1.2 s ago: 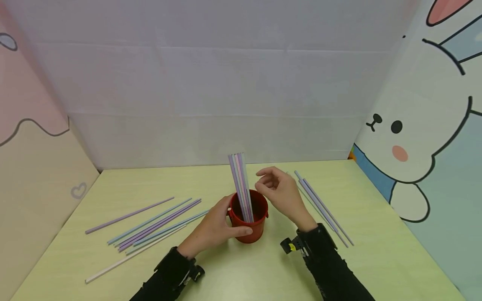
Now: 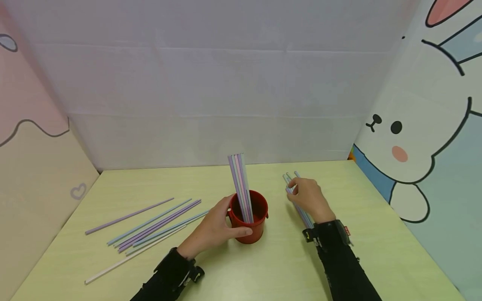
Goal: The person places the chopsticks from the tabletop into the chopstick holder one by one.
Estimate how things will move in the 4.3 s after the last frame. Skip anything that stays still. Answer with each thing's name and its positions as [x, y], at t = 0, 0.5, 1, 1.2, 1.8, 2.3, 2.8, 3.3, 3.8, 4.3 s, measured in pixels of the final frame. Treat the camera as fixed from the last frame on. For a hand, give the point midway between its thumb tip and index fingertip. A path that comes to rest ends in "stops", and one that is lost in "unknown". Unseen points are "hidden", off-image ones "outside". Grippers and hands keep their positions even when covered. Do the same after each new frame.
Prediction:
purple chopstick: [302, 217] [303, 217] [298, 216] [297, 217] [291, 209] [286, 189] [287, 168] [289, 165] [268, 181] [263, 187]
right hand: [288, 191] [289, 197] [289, 200] [287, 200] [279, 189] [281, 168] [293, 156] [298, 154] [271, 166] [263, 173]

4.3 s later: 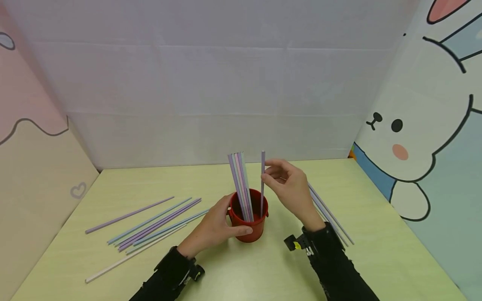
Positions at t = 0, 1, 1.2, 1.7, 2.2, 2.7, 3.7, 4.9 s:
light blue chopstick: [303, 211] [303, 211] [303, 211] [304, 213] [300, 213] [296, 208] [291, 166] [264, 182]
right hand: [263, 172] [288, 180] [291, 188] [292, 195] [291, 199] [286, 192] [295, 156] [265, 169]

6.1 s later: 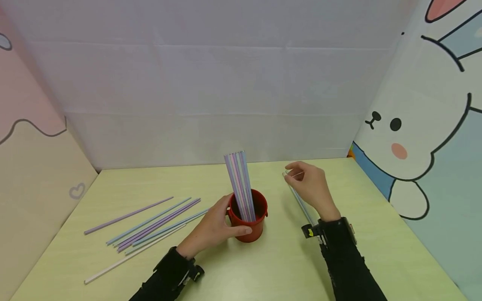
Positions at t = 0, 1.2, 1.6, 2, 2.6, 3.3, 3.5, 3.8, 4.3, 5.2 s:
pale green chopstick: [301, 206] hidden [294, 207] [289, 196] [281, 168] [279, 157] [276, 160] [266, 171] [262, 178] hidden

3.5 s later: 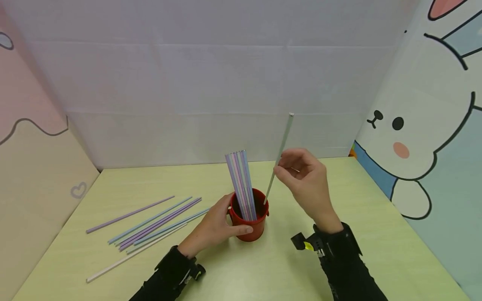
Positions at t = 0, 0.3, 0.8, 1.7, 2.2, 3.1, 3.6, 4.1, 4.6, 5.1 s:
pale green chopstick: [278, 160] [267, 170] [263, 178] hidden hidden hidden hidden hidden hidden hidden
light blue chopstick: hidden hidden hidden [307, 206] [307, 206] [305, 207] [302, 197] [297, 182] [290, 164] [286, 159]
right hand: [278, 164] [268, 171] [263, 178] [285, 170] [299, 187] [300, 194] [296, 186] [293, 171] [291, 158] [287, 156]

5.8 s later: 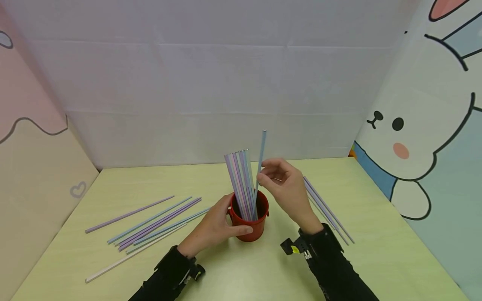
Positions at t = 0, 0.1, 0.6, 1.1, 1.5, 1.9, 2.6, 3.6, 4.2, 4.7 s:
pale green chopstick: [317, 207] [317, 207] [317, 207] [317, 207] [317, 207] [310, 202] [309, 202] [294, 169] [283, 156] [275, 155]
right hand: [260, 172] [257, 174] [254, 176] [285, 170] [297, 182] [305, 190] [303, 194] [293, 166] [285, 160] [274, 164]

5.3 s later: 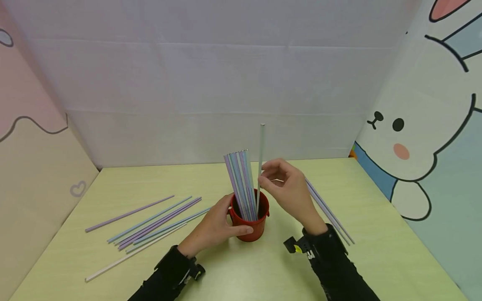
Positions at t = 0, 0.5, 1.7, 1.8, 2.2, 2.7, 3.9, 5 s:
pale green chopstick: [260, 171] [251, 186] hidden hidden hidden hidden hidden hidden
purple chopstick: [326, 212] [326, 212] [326, 212] [321, 211] [316, 212] [301, 188] [262, 191] [251, 194]
right hand: [260, 175] [259, 177] [311, 194] [310, 195] [307, 193] [297, 172] [284, 164] [257, 179]

